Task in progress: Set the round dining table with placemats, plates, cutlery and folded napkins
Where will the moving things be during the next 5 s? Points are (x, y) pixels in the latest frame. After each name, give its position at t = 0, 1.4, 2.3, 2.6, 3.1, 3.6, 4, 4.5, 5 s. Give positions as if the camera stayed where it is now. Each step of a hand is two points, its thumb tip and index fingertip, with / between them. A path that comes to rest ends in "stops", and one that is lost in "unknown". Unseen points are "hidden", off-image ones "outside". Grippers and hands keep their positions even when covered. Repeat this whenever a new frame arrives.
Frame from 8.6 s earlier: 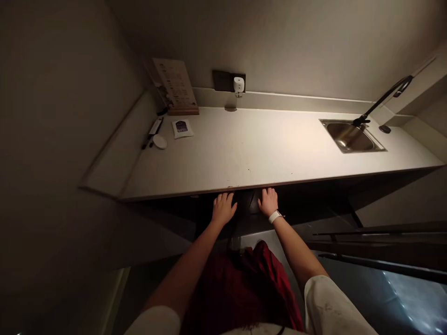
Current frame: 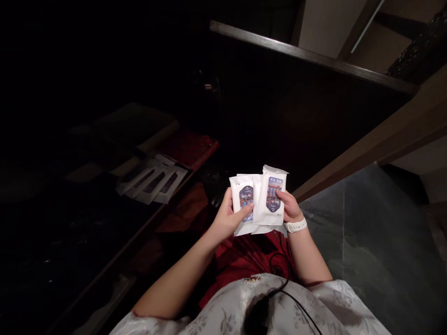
white wet wipe packet: (244, 204) (225, 234) hidden hidden hidden hidden hidden hidden hidden
bunch of white wet wipe packets: (270, 199) (261, 226) (251, 218) (246, 215) (229, 213) (230, 213) (234, 212) stops
pile of slim white sachets: (154, 181) (154, 181) (154, 181) (154, 181) (154, 181) (160, 179) (162, 178) (163, 176) (166, 171)
left hand: (255, 204)/(245, 190) (238, 220)/(246, 212) (232, 201)/(237, 198) (231, 211)/(231, 199) (188, 183)/(187, 175) (140, 174)/(143, 160) (146, 181)/(139, 173) (141, 180)/(141, 182) (177, 188)/(156, 176)
right hand: (270, 191)/(264, 187) (275, 229)/(260, 216) (264, 220)/(262, 204) (257, 211)/(254, 197) (232, 204)/(229, 202) (233, 204)/(229, 205) (237, 203)/(233, 205) (240, 204)/(235, 204) (242, 205)/(237, 204)

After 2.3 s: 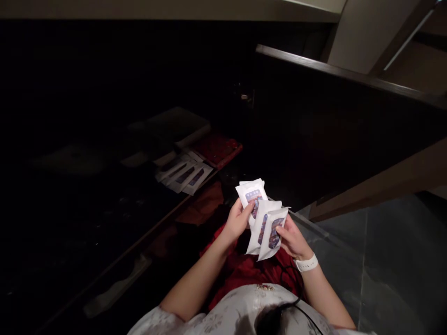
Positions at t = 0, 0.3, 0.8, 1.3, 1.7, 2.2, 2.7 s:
bunch of white wet wipe packets: (265, 221) (261, 219) (244, 214) (245, 214) (248, 214) stops
pile of slim white sachets: (184, 173) (184, 173) (184, 173) (186, 174) (187, 174) (189, 172) (192, 168)
left hand: (249, 202)/(253, 201) (247, 211)/(248, 201) (210, 180)/(211, 173) (172, 169)/(176, 157) (175, 175)/(171, 168) (173, 174)/(171, 175) (199, 185)/(183, 172)
right hand: (279, 225)/(277, 209) (272, 216)/(269, 201) (247, 206)/(244, 204) (248, 206)/(244, 206) (251, 206)/(247, 207) (255, 207)/(250, 207) (257, 208)/(252, 207)

